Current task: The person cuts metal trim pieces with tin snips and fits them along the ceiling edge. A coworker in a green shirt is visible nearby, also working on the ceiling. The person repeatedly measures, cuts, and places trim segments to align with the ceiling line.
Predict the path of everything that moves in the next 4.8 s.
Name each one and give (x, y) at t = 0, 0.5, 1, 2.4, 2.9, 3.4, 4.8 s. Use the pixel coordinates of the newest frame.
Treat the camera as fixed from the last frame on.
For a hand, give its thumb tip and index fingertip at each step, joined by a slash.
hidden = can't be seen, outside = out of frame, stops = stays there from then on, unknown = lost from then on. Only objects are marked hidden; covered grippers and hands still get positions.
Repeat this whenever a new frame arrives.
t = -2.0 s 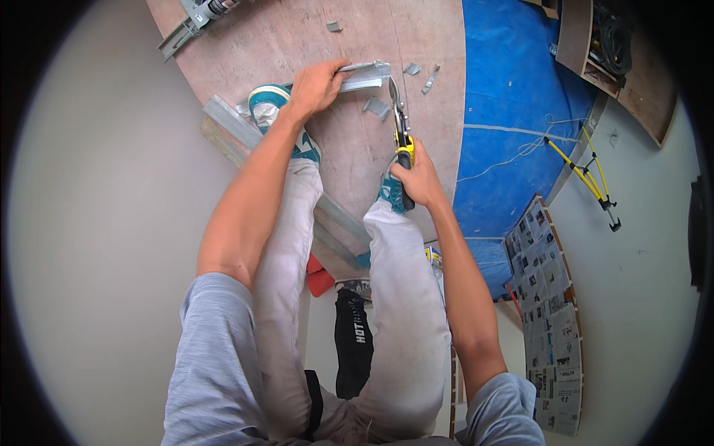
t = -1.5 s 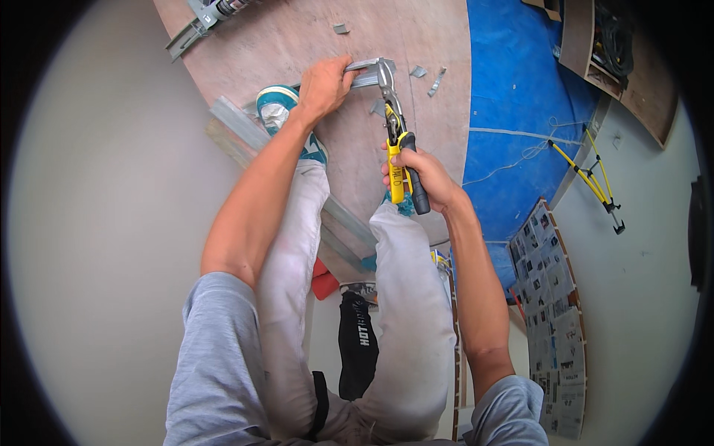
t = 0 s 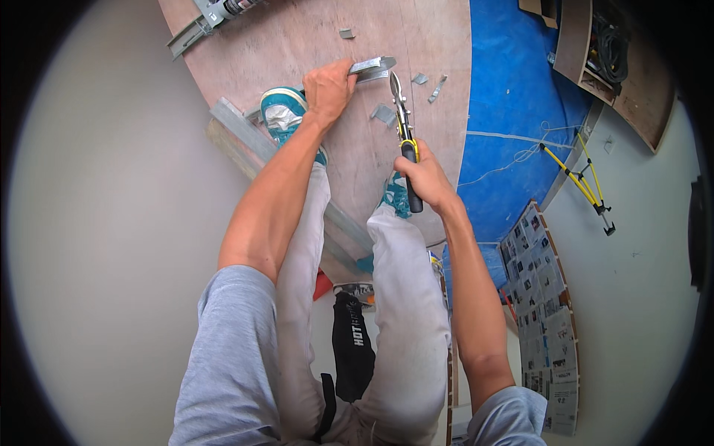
short gray metal channel: (321, 85) (312, 53) (272, 147) outside outside outside outside
yellow and black tin snips: (407, 139) (422, 117) (405, 100) hidden hidden hidden hidden
left hand: (354, 73)/(352, 65) (346, 27)/(339, 26) (296, 97)/(293, 114) outside outside outside outside
right hand: (395, 162)/(402, 151) (397, 129)/(419, 121) (366, 145)/(393, 108) outside outside outside outside

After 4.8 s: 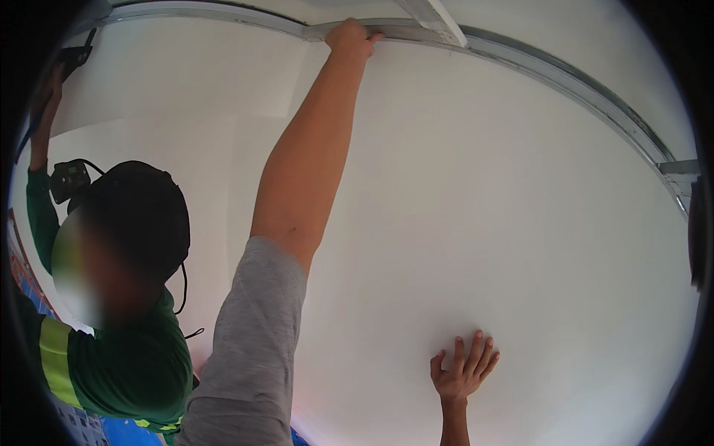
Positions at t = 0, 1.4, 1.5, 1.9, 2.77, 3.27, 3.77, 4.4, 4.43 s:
short gray metal channel: (382, 30) (365, 14) (363, 22) (359, 34) (351, 60) (359, 57) (349, 26) (356, 16) (355, 16)
left hand: (353, 13)/(349, 22) outside/(322, 16) outside/(306, 14) (417, 43)/(408, 8) (415, 48)/(405, 36) (409, 47)/(403, 33) (383, 20)/outside (357, 19)/outside (352, 21)/outside
right hand: (450, 352)/(461, 338) (441, 323)/(452, 313) (438, 324)/(449, 313) (449, 318)/(460, 310) (454, 285)/(458, 285) (449, 286)/(457, 280) (448, 284)/(453, 277) stops

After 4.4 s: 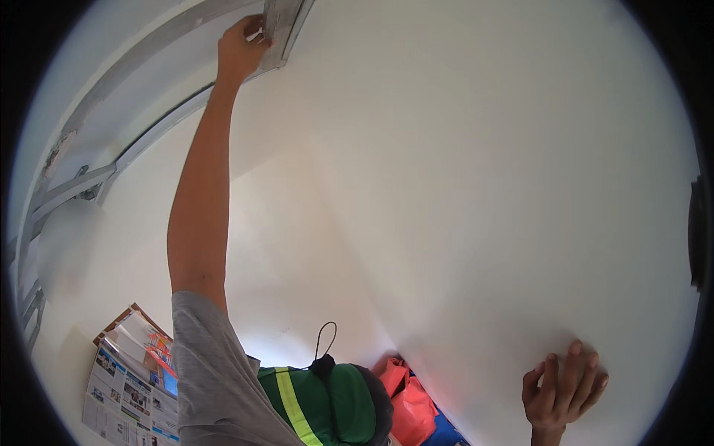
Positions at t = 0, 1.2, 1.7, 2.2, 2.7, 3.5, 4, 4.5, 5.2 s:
short gray metal channel: (280, 26) (271, 25) (292, 9) (301, 9) (301, 10) (300, 18) (292, 21) (268, 63) (268, 63)
left hand: (279, 32)/(266, 13) (230, 62)/(232, 63) (256, 53)/(249, 61) (263, 41)/(270, 60) (261, 38)/(268, 64) (251, 40)/(270, 66) (255, 40)/(267, 52) (311, 85)/(301, 81) (312, 82)/(261, 81)
right hand: (552, 365)/(557, 357) (537, 378)/(553, 367) (548, 372)/(562, 358) (550, 364)/(562, 350) (550, 373)/(563, 357) (547, 374)/(563, 361) (540, 377)/(564, 359) (533, 365)/(554, 347) (517, 384)/(535, 372)

